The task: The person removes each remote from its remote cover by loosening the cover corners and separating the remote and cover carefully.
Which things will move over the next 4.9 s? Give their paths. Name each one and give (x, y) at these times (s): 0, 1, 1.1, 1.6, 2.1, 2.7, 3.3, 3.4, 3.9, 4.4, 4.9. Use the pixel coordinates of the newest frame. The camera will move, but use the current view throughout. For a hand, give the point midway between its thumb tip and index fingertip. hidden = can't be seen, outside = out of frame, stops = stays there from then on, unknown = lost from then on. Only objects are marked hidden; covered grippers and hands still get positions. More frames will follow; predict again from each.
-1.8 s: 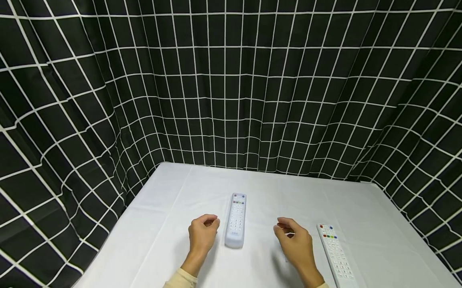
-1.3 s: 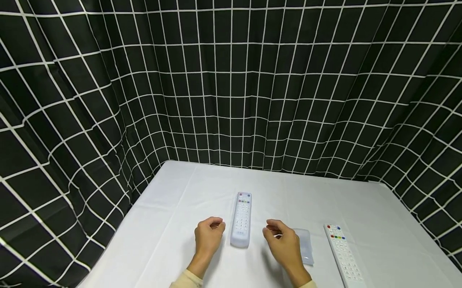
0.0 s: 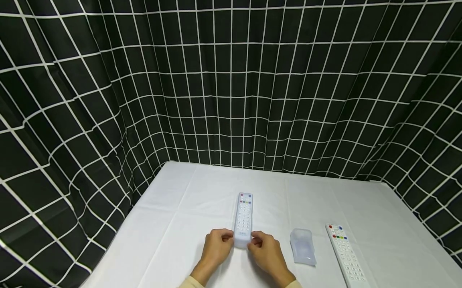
white remote control: (243, 219) (245, 215) (246, 215) (245, 218) (249, 219) (248, 220) (247, 222) (248, 222) (248, 220) (247, 229) (247, 231)
translucent silicone remote cover: (243, 222) (245, 217) (246, 217) (245, 219) (249, 219) (248, 220) (247, 222) (248, 222) (248, 220) (247, 230) (247, 232)
left hand: (239, 238) (244, 229) (245, 228) (243, 224) (246, 221) (246, 216) (246, 216) (246, 217) (245, 218) (245, 220) (245, 222)
right hand: (254, 241) (258, 228) (258, 227) (257, 226) (261, 220) (262, 217) (261, 217) (260, 218) (260, 219) (260, 222) (258, 224)

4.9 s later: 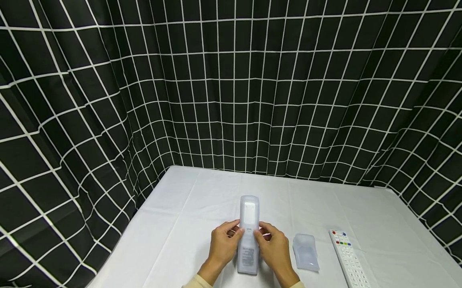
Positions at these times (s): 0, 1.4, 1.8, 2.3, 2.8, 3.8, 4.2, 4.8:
white remote control: (249, 234) (247, 250) (247, 250) (248, 249) (248, 246) (249, 245) (250, 241) (250, 238)
translucent silicone remote cover: (249, 236) (247, 251) (247, 251) (248, 250) (248, 248) (249, 247) (250, 242) (250, 240)
left hand: (247, 225) (246, 243) (247, 242) (248, 234) (247, 222) (250, 211) stops
right hand: (261, 228) (261, 243) (260, 240) (260, 233) (261, 222) (262, 212) stops

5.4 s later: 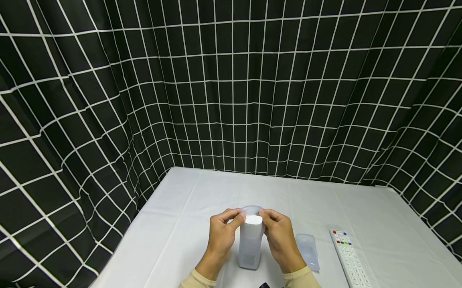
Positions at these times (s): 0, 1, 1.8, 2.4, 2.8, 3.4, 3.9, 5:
translucent silicone remote cover: (250, 242) (250, 242) (249, 243) (249, 247) (249, 246) (249, 249) (249, 253) (249, 254)
left hand: (250, 213) (248, 212) (247, 212) (246, 225) (242, 221) (242, 229) (244, 240) (244, 243)

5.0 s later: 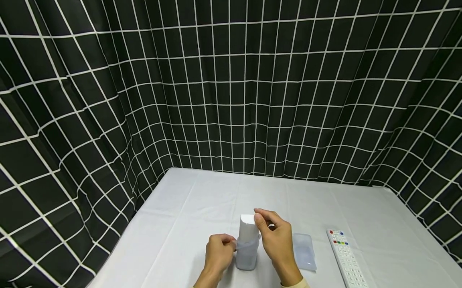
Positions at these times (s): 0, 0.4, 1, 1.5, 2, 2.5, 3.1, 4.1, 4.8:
white remote control: (248, 238) (250, 237) (250, 234) (251, 233) (252, 236) (248, 229) (246, 232) (243, 237) (247, 235)
translucent silicone remote cover: (246, 254) (249, 254) (247, 246) (248, 244) (249, 254) (247, 251) (247, 251) (242, 259) (248, 256)
left hand: (240, 243) (245, 238) (259, 236) (263, 235) (258, 234) (250, 236) (245, 241) (236, 257) (244, 247)

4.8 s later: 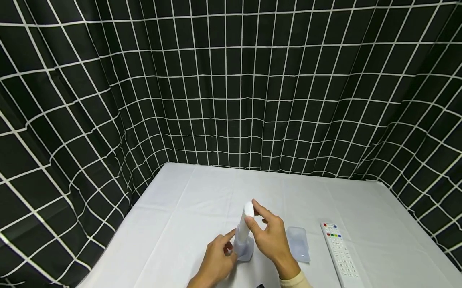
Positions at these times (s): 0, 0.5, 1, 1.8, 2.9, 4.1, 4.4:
translucent silicone remote cover: (244, 250) (243, 249) (242, 249) (241, 250) (229, 210) (242, 203) (245, 205)
left hand: (240, 241) (241, 226) (244, 230) (241, 232) (234, 216) (243, 217) (241, 216)
right hand: (253, 209) (253, 209) (255, 210) (254, 211) (256, 216) (258, 224) (257, 224)

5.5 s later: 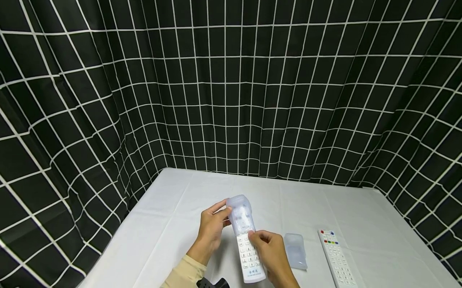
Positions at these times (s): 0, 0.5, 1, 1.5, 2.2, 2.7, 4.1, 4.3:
translucent silicone remote cover: (240, 214) (239, 216) (226, 205) (225, 204) (216, 207) (215, 220) (210, 236) (210, 236)
left hand: (235, 204) (234, 205) (222, 198) (220, 196) (211, 198) (211, 209) (209, 223) (209, 222)
right hand: (251, 235) (251, 236) (252, 245) (252, 247) (254, 244) (256, 238) (255, 240) (254, 242)

